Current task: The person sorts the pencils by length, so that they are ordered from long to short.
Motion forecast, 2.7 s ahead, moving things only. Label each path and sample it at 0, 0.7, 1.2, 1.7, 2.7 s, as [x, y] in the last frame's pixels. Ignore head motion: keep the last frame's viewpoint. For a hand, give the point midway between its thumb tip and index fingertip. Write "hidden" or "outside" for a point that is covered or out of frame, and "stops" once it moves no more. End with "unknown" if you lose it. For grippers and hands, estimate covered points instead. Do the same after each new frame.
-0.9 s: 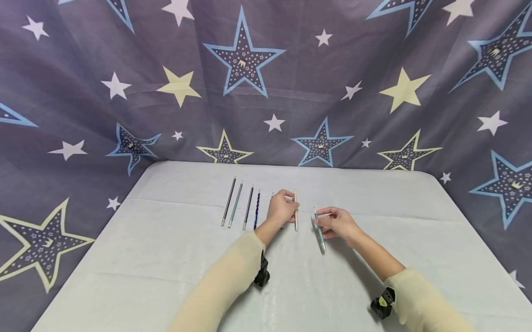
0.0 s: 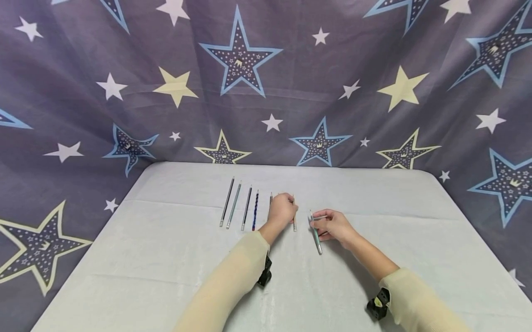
teal pencil: [316, 234] [315, 224] [315, 216] [310, 213] [304, 212]
right hand: [306, 219] [307, 208] [307, 202] [303, 200] [297, 202]

